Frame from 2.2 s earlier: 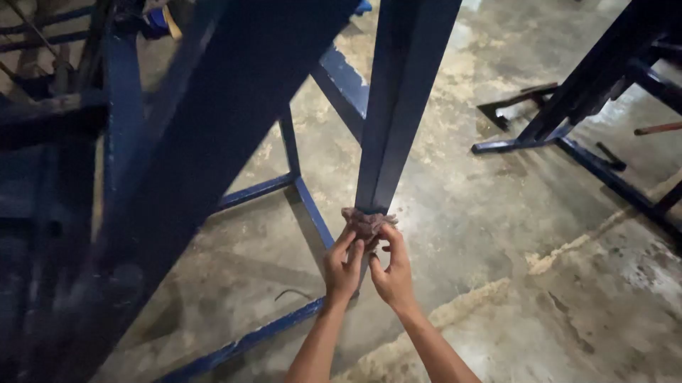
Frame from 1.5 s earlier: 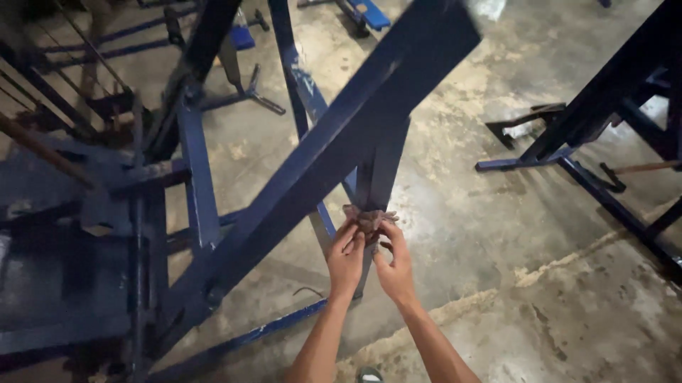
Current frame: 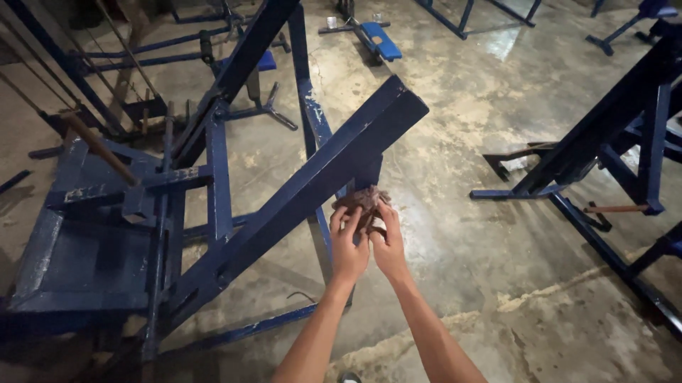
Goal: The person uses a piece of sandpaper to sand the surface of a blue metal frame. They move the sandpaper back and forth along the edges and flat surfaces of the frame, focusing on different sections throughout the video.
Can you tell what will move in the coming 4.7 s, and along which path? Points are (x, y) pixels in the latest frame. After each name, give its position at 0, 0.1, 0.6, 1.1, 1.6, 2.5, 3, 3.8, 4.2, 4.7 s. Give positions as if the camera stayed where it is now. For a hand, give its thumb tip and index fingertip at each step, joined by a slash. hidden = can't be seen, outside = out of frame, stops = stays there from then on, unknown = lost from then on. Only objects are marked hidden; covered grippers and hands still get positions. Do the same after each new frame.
crumpled brown sanding cloth: (363, 202) (364, 195) (360, 192) (378, 152) (379, 131) (325, 157) (301, 185) (279, 213) (294, 223) (279, 234)
left hand: (365, 231)/(359, 208) (367, 225)/(360, 201) (361, 232)/(357, 203) (370, 200)/(367, 169) (369, 177)/(365, 140) (304, 199)/(304, 152) (276, 212)/(283, 183) (260, 240)/(262, 213) (273, 246)/(279, 224) (264, 256)/(268, 237)
right hand: (374, 233)/(376, 201) (374, 225)/(377, 195) (371, 221)/(375, 192) (379, 187)/(387, 157) (374, 169)/(392, 137) (323, 190)/(342, 159) (305, 221)/(320, 193) (282, 248)/(281, 215) (290, 255)/(293, 217) (272, 271)/(274, 234)

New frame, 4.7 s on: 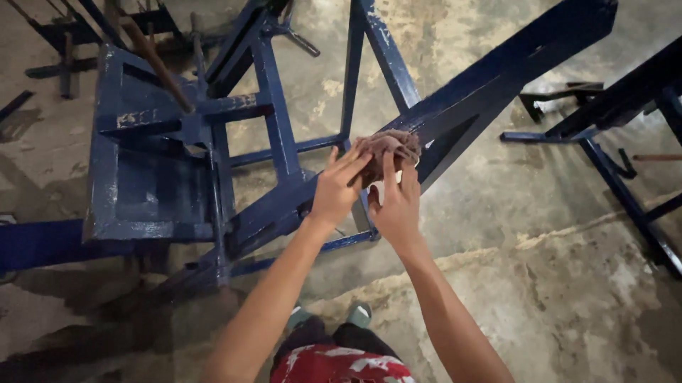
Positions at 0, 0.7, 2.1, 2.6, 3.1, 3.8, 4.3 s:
crumpled brown sanding cloth: (386, 151) (339, 156) (314, 169) (314, 173) (319, 178) (320, 182) (303, 182)
left hand: (362, 174)/(368, 154) (317, 177)/(325, 156) (291, 190)/(297, 170) (293, 194)/(301, 178) (297, 201)/(306, 182) (299, 229)/(304, 185) (275, 216)/(293, 183)
right hand: (378, 188)/(393, 150) (324, 190)/(337, 148) (306, 202)/(309, 163) (306, 205)/(306, 167) (303, 209)/(311, 171) (297, 205)/(299, 179) (266, 208)/(280, 178)

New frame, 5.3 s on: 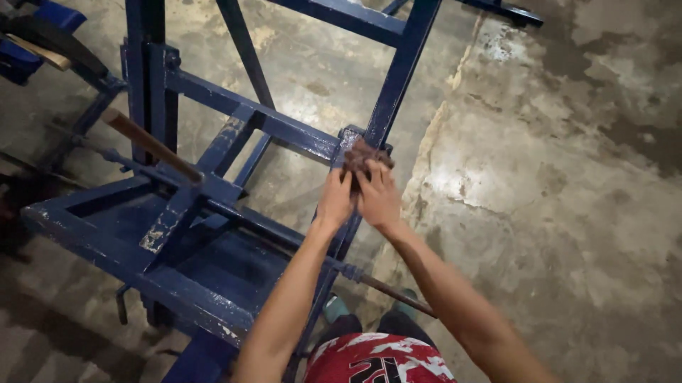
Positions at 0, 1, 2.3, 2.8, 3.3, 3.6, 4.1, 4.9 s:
crumpled brown sanding cloth: (365, 159) (362, 180) (348, 166) (348, 140) (344, 137) (345, 145) (334, 138) (306, 127)
left hand: (353, 191)/(350, 169) (354, 209)/(356, 191) (356, 196)/(343, 170) (360, 176)/(354, 147) (359, 161)/(350, 134) (352, 169)/(343, 143) (343, 162)/(331, 139) (320, 146)/(310, 129)
right hand: (359, 189)/(358, 166) (360, 205)/(355, 183) (353, 197)/(347, 172) (355, 172)/(351, 144) (360, 170)/(360, 143) (363, 175)/(363, 142) (364, 177)/(353, 146) (359, 179)/(347, 149)

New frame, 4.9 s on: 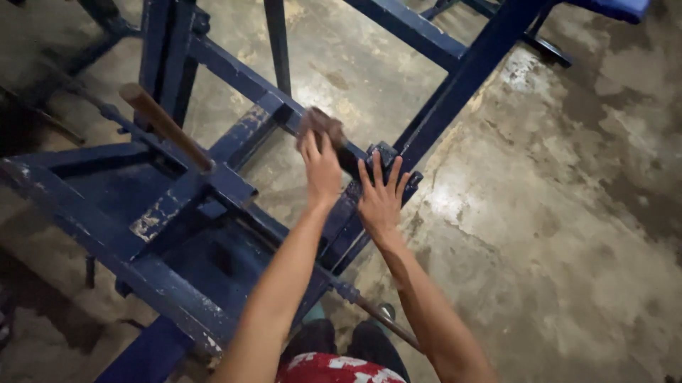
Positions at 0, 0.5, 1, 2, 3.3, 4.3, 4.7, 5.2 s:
crumpled brown sanding cloth: (321, 129) (330, 133) (308, 119) (335, 134) (371, 147) (392, 148) (374, 158) (342, 208)
left hand: (332, 151)/(324, 131) (337, 157)/(329, 138) (306, 141)/(302, 117) (345, 153)/(348, 139) (367, 141)/(379, 130) (396, 157)/(405, 149) (370, 180)/(373, 162) (337, 229)/(337, 214)
right hand: (365, 193)/(360, 161) (363, 190)/(362, 160) (362, 190)/(362, 160) (358, 191)/(360, 160) (359, 192)/(363, 171) (355, 189)/(364, 164) (375, 196)/(378, 178) (348, 239)/(351, 210)

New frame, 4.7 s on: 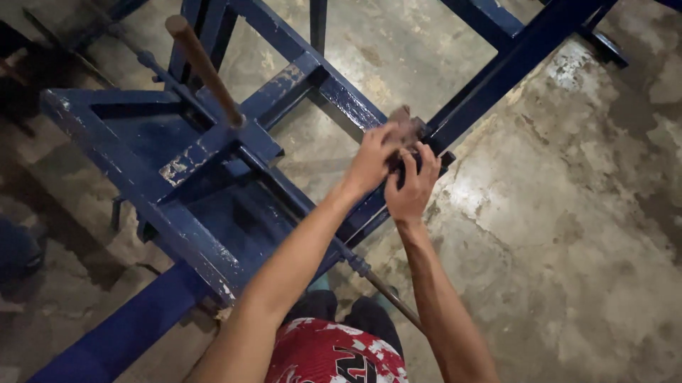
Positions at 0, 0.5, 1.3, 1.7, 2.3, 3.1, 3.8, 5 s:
crumpled brown sanding cloth: (401, 131) (360, 179) (343, 190) (338, 191) (337, 197) (341, 200) (369, 225) hidden
left hand: (393, 154)/(400, 135) (352, 199)/(354, 185) (338, 226)/(344, 205) (341, 230)/(338, 203) (343, 239)/(338, 211) (343, 241)/(340, 212) (368, 249)/(369, 224) (338, 232)/(332, 216)
right hand: (397, 171)/(403, 152) (362, 211)/(369, 182) (350, 217)/(345, 203) (344, 212)/(340, 202) (344, 240)/(338, 211) (346, 231)/(341, 214) (371, 243)/(370, 226) (334, 244)/(333, 220)

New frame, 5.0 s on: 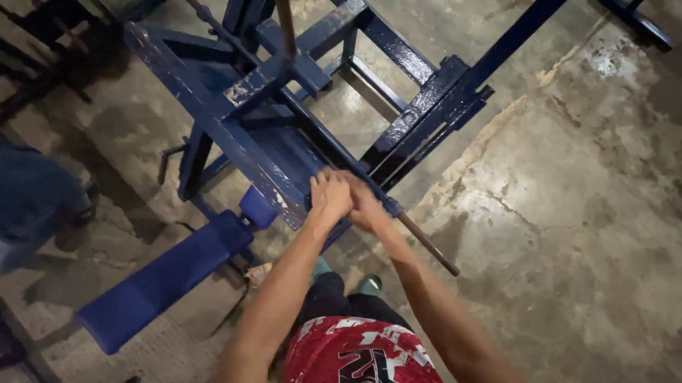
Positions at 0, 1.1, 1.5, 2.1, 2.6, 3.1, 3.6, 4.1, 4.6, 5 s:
crumpled brown sanding cloth: hidden (340, 200) (337, 197) (337, 198) (323, 196) (317, 210) (253, 198) (242, 183) (241, 171) (248, 174)
left hand: (349, 190)/(344, 175) (345, 225)/(344, 217) (338, 225)/(349, 212) (333, 219)/(335, 208) (322, 219)/(318, 201) (310, 220)/(311, 206) (268, 237)/(253, 218) (265, 215)/(239, 189) (266, 201)/(245, 179) (271, 208)/(250, 187)
right hand: (345, 200)/(345, 177) (333, 227)/(337, 199) (338, 217)/(331, 207) (334, 215)/(326, 202) (322, 210)/(316, 194) (312, 215)/(304, 195) (270, 224)/(241, 205) (262, 205)/(240, 185) (267, 193)/(240, 173) (274, 200)/(250, 177)

